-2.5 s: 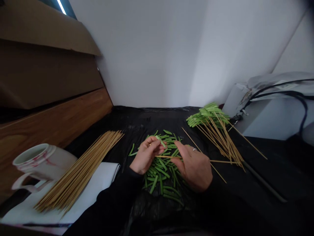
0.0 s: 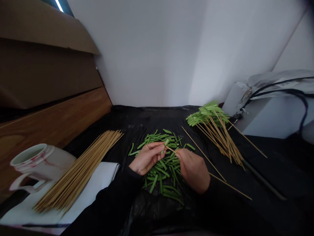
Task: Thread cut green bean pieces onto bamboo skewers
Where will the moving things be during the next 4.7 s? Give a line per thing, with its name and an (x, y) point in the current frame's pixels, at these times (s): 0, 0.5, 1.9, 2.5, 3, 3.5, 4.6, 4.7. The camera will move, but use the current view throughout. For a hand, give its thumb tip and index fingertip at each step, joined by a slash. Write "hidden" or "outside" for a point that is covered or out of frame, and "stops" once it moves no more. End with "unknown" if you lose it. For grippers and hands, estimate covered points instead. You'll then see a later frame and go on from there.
bamboo skewer: (205, 170) (206, 172) (220, 157) (218, 156) (217, 155) (209, 148) (204, 154) (201, 154)
green bean piece: (166, 144) (170, 148) (183, 131) (182, 132) (182, 131) (174, 129) (170, 138) (169, 139)
left hand: (165, 147)/(166, 144) (170, 151)/(169, 149) (163, 138)/(165, 138) (165, 136)/(170, 132) (164, 138)/(172, 135) (164, 144)/(166, 135) (158, 135)/(160, 131) (158, 136)/(159, 132)
right hand: (178, 155)/(175, 159) (177, 155)/(176, 160) (196, 141)/(196, 144) (194, 142)/(194, 144) (195, 140)/(193, 143) (188, 139)/(185, 138) (187, 149)/(179, 141) (186, 149)/(179, 141)

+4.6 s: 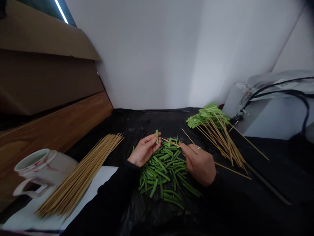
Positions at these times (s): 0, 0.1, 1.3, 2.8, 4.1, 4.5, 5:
bamboo skewer: (204, 157) (201, 157) (202, 160) (205, 165) (205, 167) (204, 165) (202, 163)
green bean piece: (157, 136) (158, 136) (160, 139) (162, 141) (165, 143) (166, 144) (162, 139)
left hand: (158, 139)/(160, 134) (158, 139)/(158, 135) (160, 142)/(160, 137) (162, 143)/(161, 140) (166, 147)/(164, 144) (166, 145)/(166, 143) (164, 142)/(164, 144)
right hand: (187, 152)/(179, 144) (186, 152)/(178, 144) (186, 154)/(177, 145) (186, 156)/(178, 150) (183, 156)/(177, 155) (182, 154)/(177, 154) (183, 154)/(180, 157)

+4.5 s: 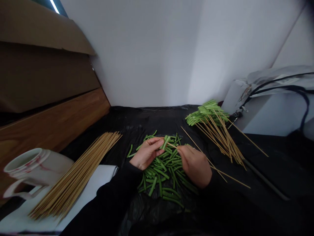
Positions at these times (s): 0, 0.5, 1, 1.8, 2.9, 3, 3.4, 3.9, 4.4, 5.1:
bamboo skewer: (203, 163) (201, 161) (202, 162) (195, 159) (201, 150) (201, 150) (200, 150) (200, 151) (201, 151) (196, 150)
green bean piece: (167, 142) (163, 138) (164, 139) (174, 142) (182, 137) (182, 137) (181, 138) (181, 138) (181, 138) (178, 141)
green bean piece: (164, 142) (160, 137) (161, 137) (172, 141) (180, 135) (180, 135) (178, 136) (179, 136) (179, 136) (175, 141)
green bean piece: hidden hidden hidden hidden hidden hidden hidden hidden (171, 150) (152, 133)
left hand: (165, 142)/(165, 141) (162, 140)/(163, 142) (163, 141)/(165, 143) (174, 146)/(174, 149) (170, 151)/(168, 151) (169, 151)/(170, 147) (170, 149)/(171, 148) (172, 153)/(171, 150) (168, 152)/(172, 149) (154, 135)/(156, 130)
right hand: (181, 152)/(175, 152) (182, 152)/(179, 155) (182, 153)/(179, 156) (178, 151)/(175, 155) (189, 142)/(185, 142) (189, 143)/(185, 142) (188, 143)/(184, 143) (187, 143)/(183, 143) (188, 143)/(184, 143) (187, 148)/(180, 141)

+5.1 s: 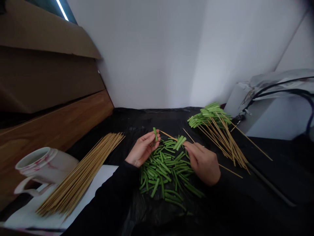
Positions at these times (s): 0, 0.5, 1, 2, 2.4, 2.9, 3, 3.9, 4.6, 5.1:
bamboo skewer: (199, 152) (200, 155) (201, 155) (201, 156) (201, 159) (201, 162) (201, 160) (201, 161) (201, 165) (201, 165)
green bean piece: (181, 143) (179, 145) (179, 145) (178, 146) (178, 148) stops
green bean piece: (178, 142) (176, 144) (177, 144) (176, 145) (175, 147) stops
green bean piece: (156, 134) (157, 135) (157, 135) (157, 135) (159, 137) (160, 138) (161, 138) (163, 137) (164, 138) (165, 138)
left hand: (157, 136)/(159, 132) (157, 137)/(159, 132) (157, 137)/(158, 133) (157, 137)/(158, 134) (159, 139)/(160, 136) (160, 140)/(161, 138) (161, 140)/(161, 139) (162, 139)/(163, 141) (163, 140)/(164, 141) (165, 142)/(166, 143)
right hand: (190, 150)/(183, 143) (188, 152)/(181, 145) (188, 152)/(181, 145) (189, 153)/(180, 147) (187, 155)/(179, 149) (185, 154)/(179, 153) (186, 155)/(180, 154) (184, 154)/(180, 155) (184, 155)/(180, 158) (184, 154)/(180, 158)

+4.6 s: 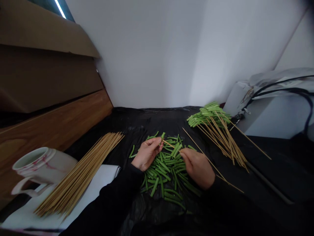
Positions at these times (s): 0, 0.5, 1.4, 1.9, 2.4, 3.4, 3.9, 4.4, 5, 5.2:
bamboo skewer: (200, 164) (200, 164) (196, 160) (199, 160) (203, 157) (198, 158) (199, 159) (199, 160) (200, 162) (200, 162)
green bean piece: (177, 150) (177, 150) (177, 150) (180, 147) (183, 145) (178, 150) stops
green bean piece: (175, 149) (175, 149) (174, 148) (177, 146) (180, 143) (175, 149) stops
green bean piece: (163, 137) (165, 138) (169, 142) (171, 140) (175, 138) (169, 144) stops
green bean piece: hidden hidden hidden hidden hidden (152, 137) (157, 137) (157, 137) (160, 140) (160, 140)
left hand: (162, 140)/(163, 141) (164, 141)/(165, 142) (169, 144)/(169, 145) (166, 142)/(167, 141) (149, 135)/(148, 133) (152, 138)/(152, 135) (156, 140)/(157, 136) (157, 140)/(158, 137) (160, 143)/(159, 140) (160, 143)/(160, 140)
right hand: (183, 154)/(179, 157) (183, 154)/(179, 157) (181, 152)/(177, 155) (184, 150)/(180, 153) (186, 148)/(185, 151) (182, 153)/(179, 154) (183, 153)/(179, 153) (182, 153)/(178, 155) (183, 154)/(178, 157) (183, 155)/(178, 157)

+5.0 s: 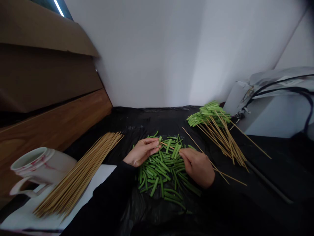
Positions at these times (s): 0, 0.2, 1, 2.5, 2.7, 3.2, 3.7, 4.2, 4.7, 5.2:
green bean piece: (168, 146) (168, 146) (169, 147) (169, 146) (169, 146) (169, 147) (170, 148) (171, 148) (171, 147) (176, 143)
green bean piece: (160, 140) (160, 140) (162, 141) (165, 142) (165, 142) (166, 143) (167, 144) (168, 145) (168, 143) (173, 142)
left hand: (160, 143)/(159, 140) (160, 143)/(159, 140) (162, 144)/(161, 141) (165, 144)/(165, 143) (165, 145)/(165, 143) (166, 145)/(166, 144) (166, 147)/(166, 145) (168, 149)/(167, 148) (167, 147)/(167, 144) (141, 134)/(141, 136)
right hand: (183, 154)/(178, 157) (183, 154)/(178, 157) (182, 155)/(179, 160) (181, 154)/(178, 157) (182, 155)/(178, 157) (181, 155)/(177, 156) (181, 156)/(179, 159) (182, 156)/(179, 159) (183, 153)/(180, 156) (185, 151)/(184, 154)

